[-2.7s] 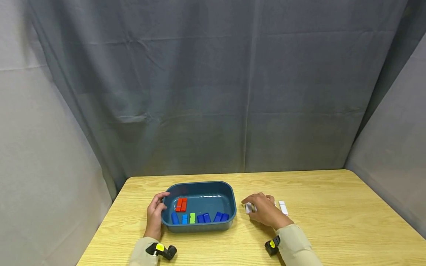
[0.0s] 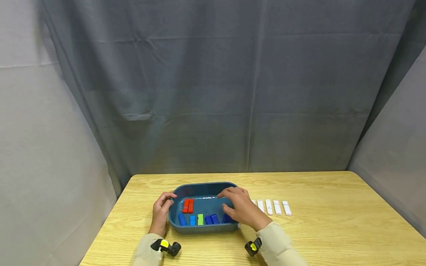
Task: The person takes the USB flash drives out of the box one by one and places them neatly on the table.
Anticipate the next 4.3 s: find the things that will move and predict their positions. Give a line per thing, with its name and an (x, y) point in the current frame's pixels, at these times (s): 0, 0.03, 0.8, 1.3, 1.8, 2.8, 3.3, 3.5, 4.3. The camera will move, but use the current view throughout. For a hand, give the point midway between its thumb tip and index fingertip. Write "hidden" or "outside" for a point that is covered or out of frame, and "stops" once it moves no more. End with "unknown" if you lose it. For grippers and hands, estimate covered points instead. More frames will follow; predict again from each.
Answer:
teal plastic box: (204, 208) (205, 208) (215, 212) (215, 212) (215, 212) (215, 212) (214, 212) (214, 212) (197, 212)
red USB flash drive: (191, 206) (191, 206) (191, 206) (196, 211) (195, 211) (196, 212) (195, 210) (195, 210) (209, 202)
right hand: (225, 200) (224, 200) (203, 207) (200, 210) (202, 212) (202, 212) (199, 209) (199, 209) (213, 204)

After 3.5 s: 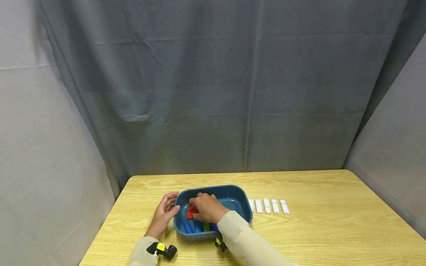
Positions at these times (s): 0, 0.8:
teal plastic box: (213, 212) (196, 212)
red USB flash drive: (194, 210) (209, 201)
left hand: (186, 197) (173, 196)
right hand: (198, 209) (212, 204)

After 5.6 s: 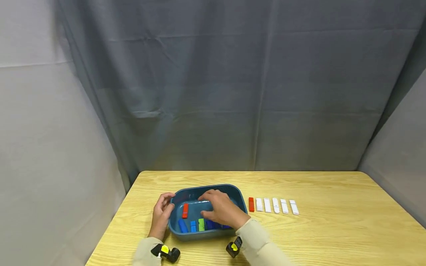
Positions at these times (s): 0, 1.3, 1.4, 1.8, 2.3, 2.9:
red USB flash drive: (185, 211) (188, 216) (189, 216) (191, 217) (191, 216) (198, 207)
right hand: (206, 205) (193, 218) (194, 218) (197, 218) (197, 217) (202, 209)

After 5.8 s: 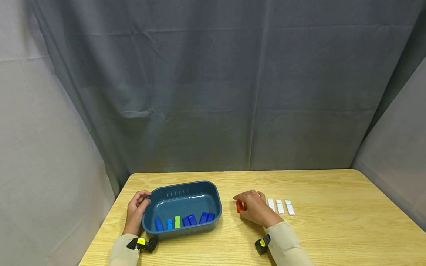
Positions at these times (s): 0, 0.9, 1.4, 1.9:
right hand: (243, 203) (243, 203) (241, 200) (215, 208)

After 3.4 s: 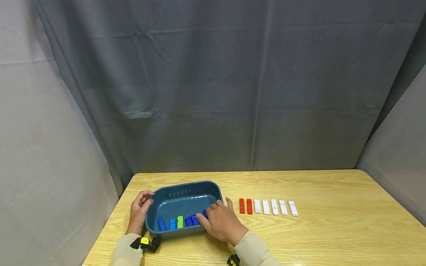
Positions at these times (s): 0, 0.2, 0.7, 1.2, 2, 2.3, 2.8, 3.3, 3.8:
right hand: (209, 213) (208, 213) (208, 215) (208, 217) (212, 221) (213, 221) (207, 220) (209, 220) (216, 221)

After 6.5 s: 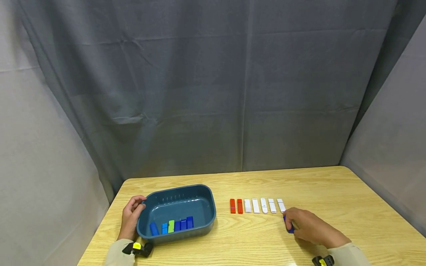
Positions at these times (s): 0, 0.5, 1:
right hand: (297, 228) (295, 225) (273, 218)

